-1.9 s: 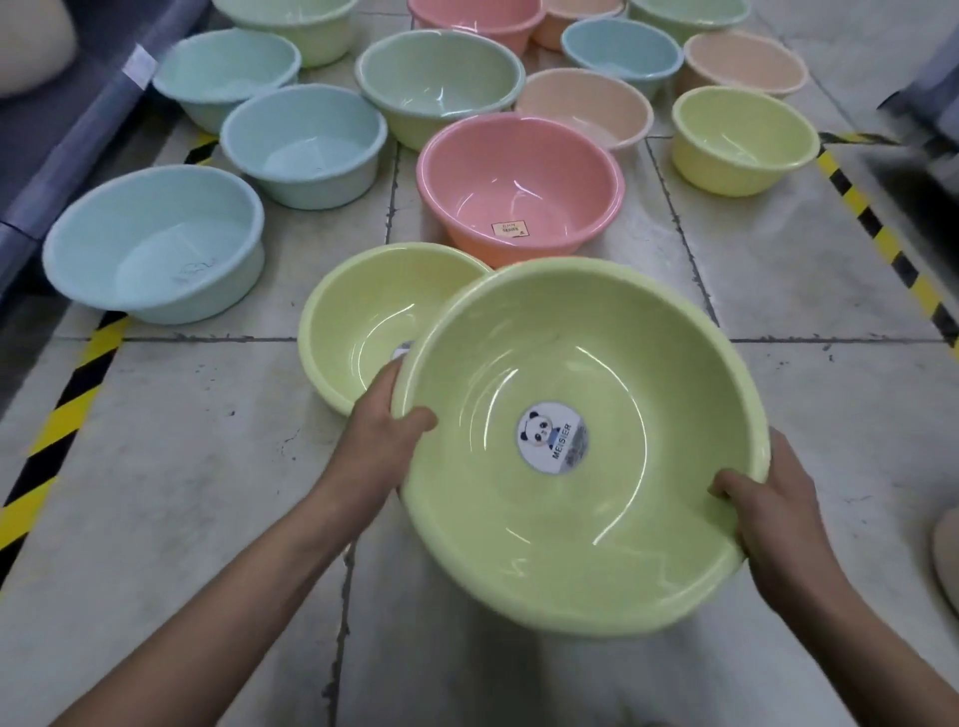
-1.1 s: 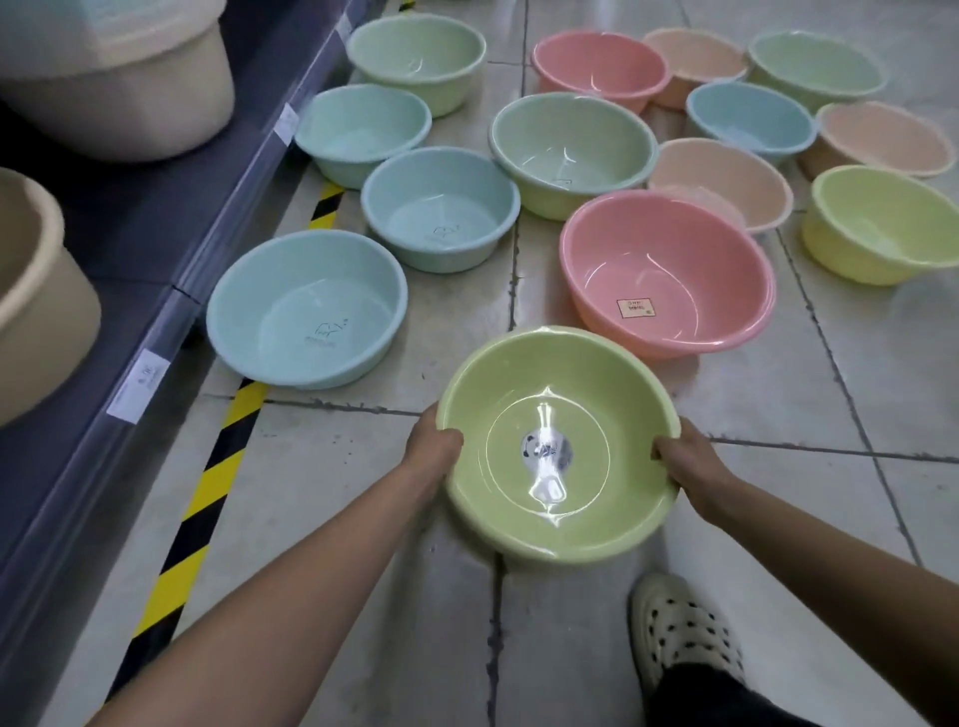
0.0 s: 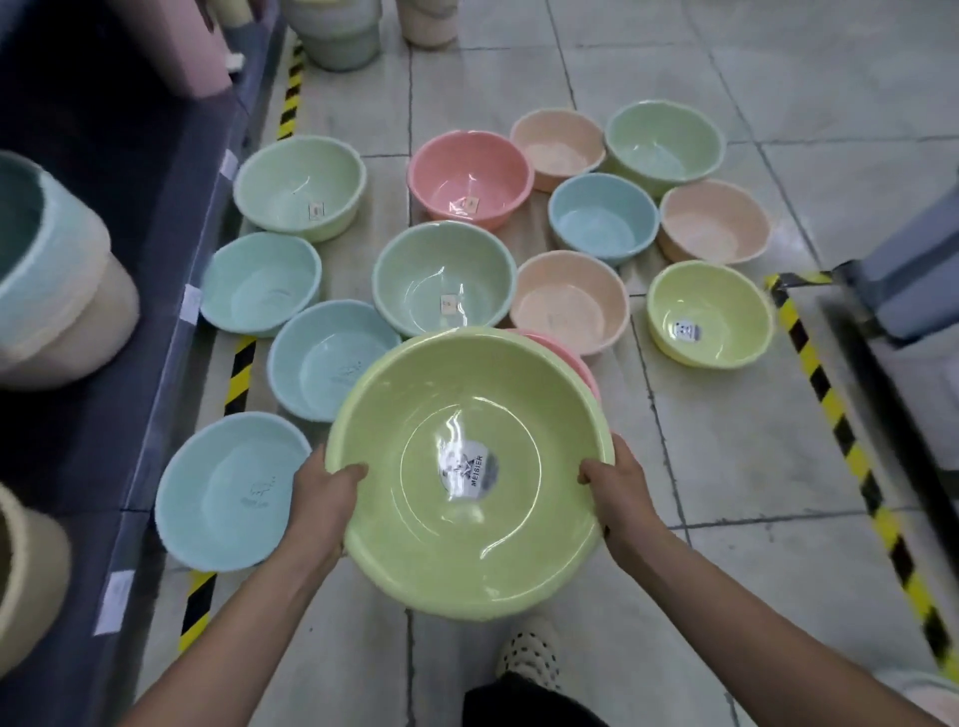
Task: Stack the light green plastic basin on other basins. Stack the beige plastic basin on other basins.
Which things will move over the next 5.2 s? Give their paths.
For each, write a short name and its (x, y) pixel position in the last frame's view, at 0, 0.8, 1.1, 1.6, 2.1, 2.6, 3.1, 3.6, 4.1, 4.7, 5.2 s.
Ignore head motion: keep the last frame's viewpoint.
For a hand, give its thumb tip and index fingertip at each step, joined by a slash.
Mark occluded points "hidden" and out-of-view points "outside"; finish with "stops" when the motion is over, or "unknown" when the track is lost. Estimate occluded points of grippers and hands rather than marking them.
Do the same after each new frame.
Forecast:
light green basin with panda sticker: (469, 472) (913, 118) (895, 120) (801, 244) (747, 290) (779, 303) (877, 447) (866, 540) (890, 501) (890, 501) hidden
left hand: (362, 469)/(362, 440) (715, 140)/(698, 117) (754, 151)/(728, 143) (723, 249)/(708, 246) (685, 293)/(673, 289) (711, 293)/(706, 286) (815, 396)/(804, 392) (805, 486)/(798, 472) (794, 379)/(785, 385) (749, 167)/(730, 186) (711, 183)/(696, 203)
right hand: (584, 475)/(581, 430) outside outside (860, 273)/(849, 265) (794, 313)/(790, 309) (832, 339)/(835, 337) (922, 521)/(933, 531) (894, 618)/(909, 634) (918, 480)/(914, 485) (903, 187)/(908, 202) (801, 181)/(806, 191)

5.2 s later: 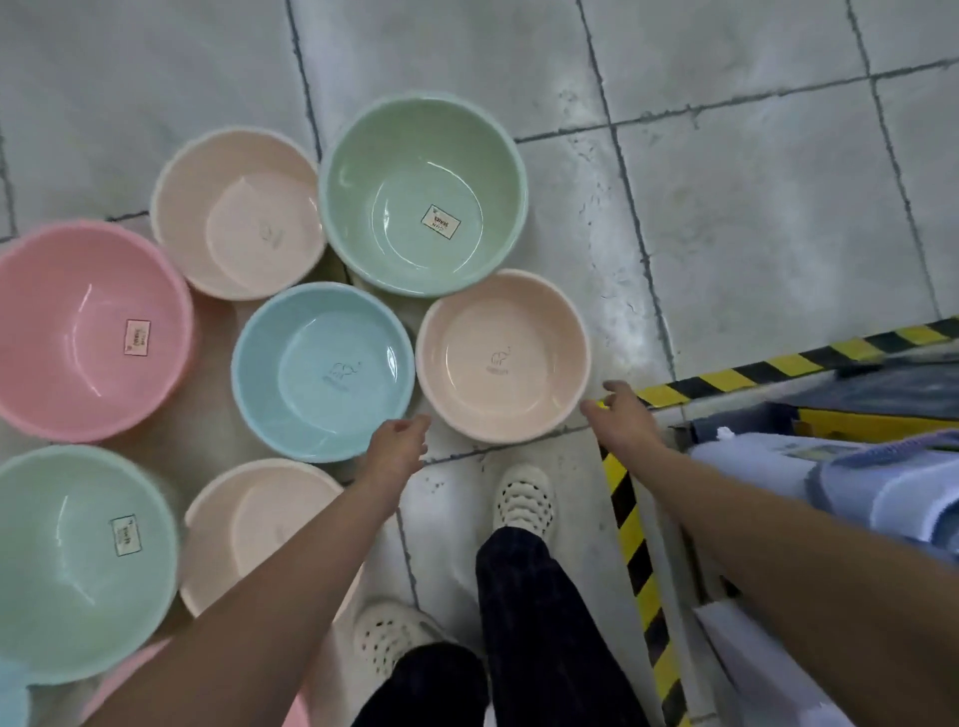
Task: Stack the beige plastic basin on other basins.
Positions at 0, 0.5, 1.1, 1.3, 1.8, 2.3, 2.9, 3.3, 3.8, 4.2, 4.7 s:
beige plastic basin: (502, 355) (505, 353) (409, 373) (309, 364) (338, 374) (275, 385) (141, 178) (218, 202) (234, 195) (222, 167) (80, 407)
left hand: (429, 413)/(421, 427) (459, 396)/(443, 384) (318, 415)/(305, 401) (226, 420)/(211, 411) (264, 418)/(250, 403) (192, 444)/(178, 442) (46, 260)/(55, 280) (162, 268)/(169, 284) (206, 265)/(151, 261) (174, 245)/(160, 245) (57, 531)/(64, 538)
right hand: (583, 393)/(606, 380) (566, 353)/(587, 346) (503, 376)/(504, 354) (404, 351)/(406, 330) (409, 364)/(420, 351) (361, 346)/(365, 336) (221, 99)/(234, 100) (276, 137)/(278, 135) (298, 153)/(307, 149) (288, 125)/(282, 117) (116, 315)/(104, 304)

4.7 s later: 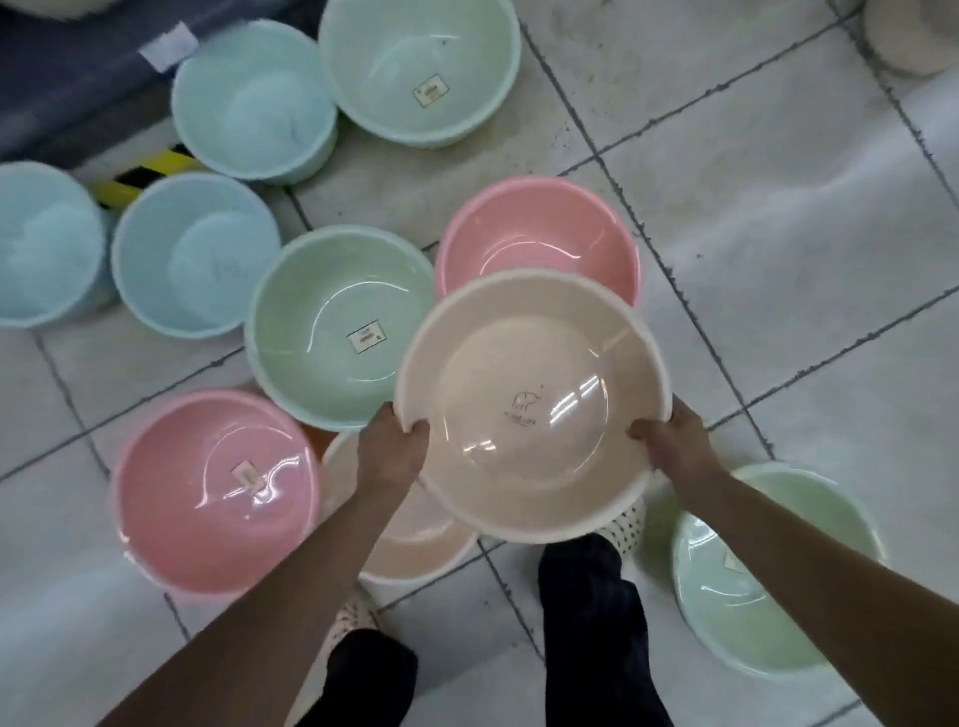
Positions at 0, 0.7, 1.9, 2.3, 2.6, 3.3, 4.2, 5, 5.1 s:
beige plastic basin: (532, 405) (398, 518) (30, 555) outside outside (181, 253) (125, 114) (231, 95) (232, 113)
left hand: (422, 425)/(409, 413) (329, 564)/(318, 569) outside outside outside (109, 281)/(108, 286) (32, 134)/(33, 128) (144, 97)/(153, 95) (148, 110)/(154, 110)
right hand: (634, 432)/(634, 405) (461, 499)/(475, 480) (193, 538)/(209, 497) (47, 298)/(100, 269) (98, 226)/(110, 216) (246, 241)/(250, 230) (221, 119)/(223, 104) (303, 107)/(313, 106) (305, 126)/(310, 124)

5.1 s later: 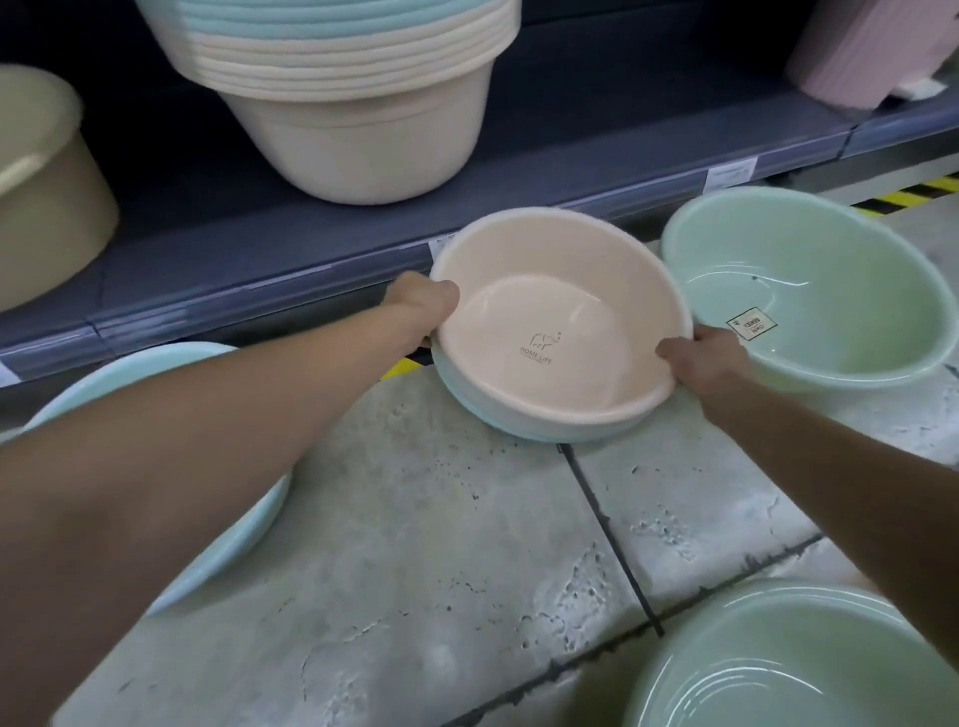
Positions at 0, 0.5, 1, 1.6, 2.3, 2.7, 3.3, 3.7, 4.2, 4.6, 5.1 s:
beige plastic basin: (560, 318) (518, 391) (94, 366) (90, 469) (271, 445) outside hidden hidden hidden hidden hidden
light blue plastic basin: (517, 423) (492, 529) hidden hidden hidden hidden hidden hidden hidden hidden hidden
left hand: (448, 300)/(445, 302) (398, 382)/(394, 380) outside outside (119, 423)/(136, 412) (797, 536)/(798, 522) unknown
right hand: (664, 346)/(665, 344) (630, 430)/(635, 412) (304, 372)/(326, 352) (241, 449)/(242, 425) (415, 506)/(424, 455) unknown

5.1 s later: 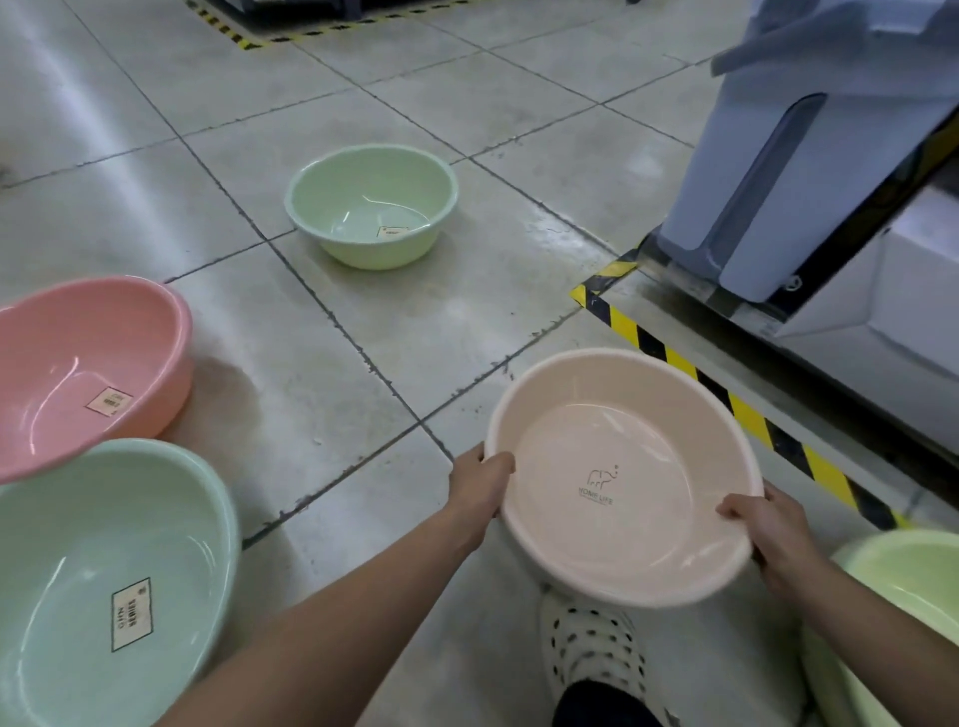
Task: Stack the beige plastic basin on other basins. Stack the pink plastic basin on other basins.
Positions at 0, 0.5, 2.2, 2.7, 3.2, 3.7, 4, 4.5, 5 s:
pink plastic basin: hidden hidden (77, 524) (203, 595) outside (22, 487) (136, 383) (187, 409) (191, 348)
left hand: (507, 467)/(514, 455) (527, 449)/(523, 449) outside outside unknown
right hand: (721, 513)/(721, 484) (722, 497)/(754, 460) (119, 485)/(87, 453) (221, 510)/(196, 474) (141, 462)/(134, 460) (69, 304)/(63, 300) (136, 279)/(128, 266) (160, 306)/(162, 293) (205, 253)/(207, 242)

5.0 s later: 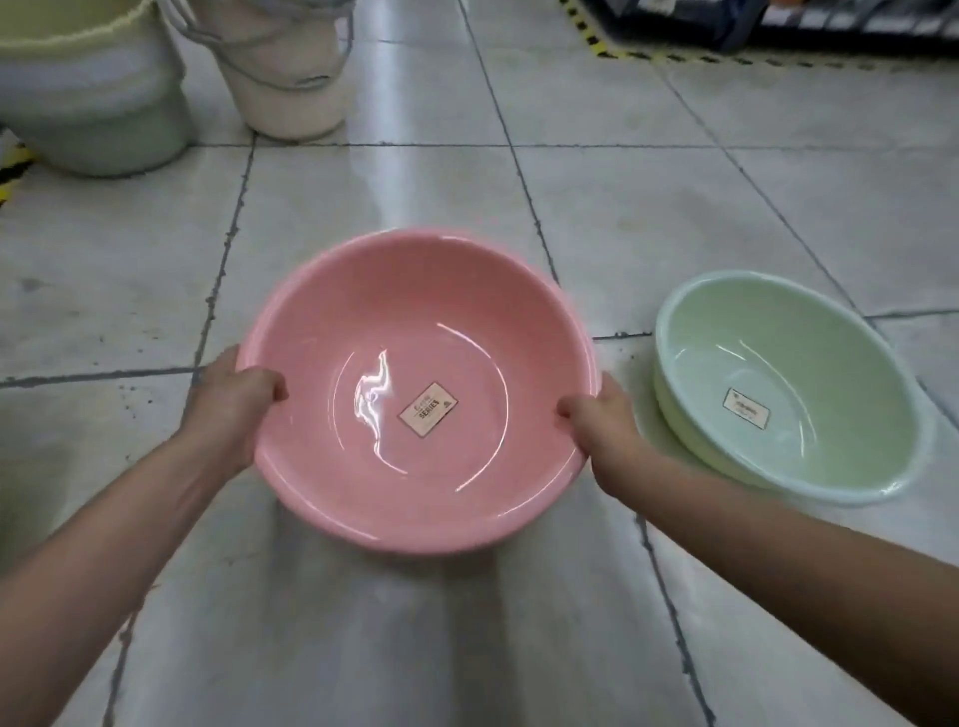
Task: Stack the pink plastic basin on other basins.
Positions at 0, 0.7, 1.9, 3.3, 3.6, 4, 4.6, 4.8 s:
pink plastic basin: (418, 391) (812, 353) outside (191, 422) (557, 362) outside (943, 668) (937, 659)
left hand: (282, 395)/(281, 358) (680, 320)/(686, 295) outside outside (421, 357)/(424, 330) (815, 462)/(845, 446) (830, 530)/(842, 511) (936, 528)/(889, 453)
right hand: (564, 410)/(565, 383) (945, 409)/(941, 376) (85, 291)/(58, 238) (327, 379)/(315, 325) (694, 391)/(696, 333) outside outside outside

